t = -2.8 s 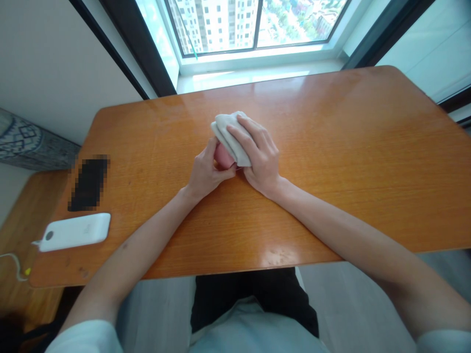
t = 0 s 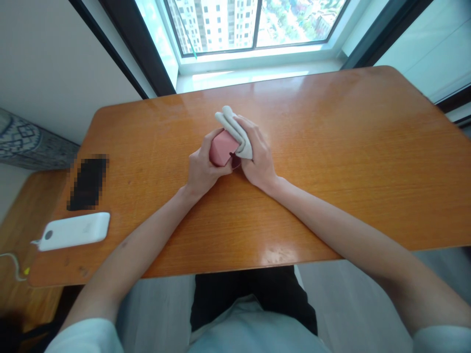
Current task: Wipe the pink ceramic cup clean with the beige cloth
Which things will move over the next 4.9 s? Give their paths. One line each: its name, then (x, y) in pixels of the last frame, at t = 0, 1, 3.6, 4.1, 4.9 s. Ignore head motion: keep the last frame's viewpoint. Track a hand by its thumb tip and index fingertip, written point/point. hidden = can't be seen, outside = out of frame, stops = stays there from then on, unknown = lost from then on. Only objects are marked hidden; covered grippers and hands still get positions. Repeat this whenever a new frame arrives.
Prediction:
folded beige cloth: (236, 131) (229, 139) (234, 131) (234, 131) (239, 128)

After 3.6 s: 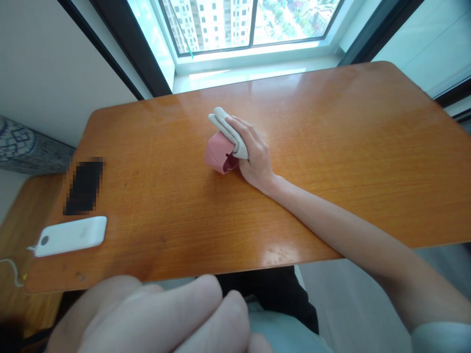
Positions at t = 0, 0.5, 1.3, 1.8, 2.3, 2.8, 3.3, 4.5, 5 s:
pink ceramic cup: (222, 154) (222, 154) (224, 147) (224, 140) (221, 138) (222, 139) (220, 140) (224, 145) (224, 144)
folded beige cloth: (230, 131) (230, 131) (234, 128) (239, 124) (236, 124) (236, 123) (232, 125) (237, 125) (239, 124)
right hand: (236, 145)/(225, 117) (236, 145)/(225, 119) (239, 142)/(231, 116) (240, 139)/(236, 112) (236, 141)/(234, 109) (236, 141)/(232, 110) (234, 142)/(229, 111) stops

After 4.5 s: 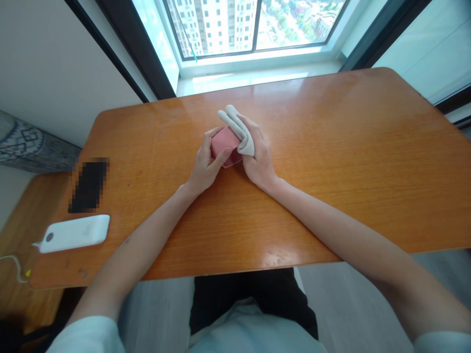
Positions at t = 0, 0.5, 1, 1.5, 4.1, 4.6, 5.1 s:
folded beige cloth: (239, 128) (241, 128) (240, 129) (231, 135) (239, 128) stops

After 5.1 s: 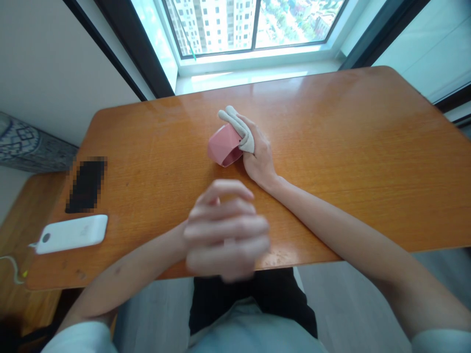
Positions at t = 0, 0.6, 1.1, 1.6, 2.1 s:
folded beige cloth: (239, 127) (237, 129) (237, 129) (231, 134) (231, 130)
left hand: (256, 235)/(266, 243) (234, 152)/(221, 131) stops
right hand: (241, 140)/(234, 115) (239, 142)/(232, 116) (237, 143)/(231, 116) stops

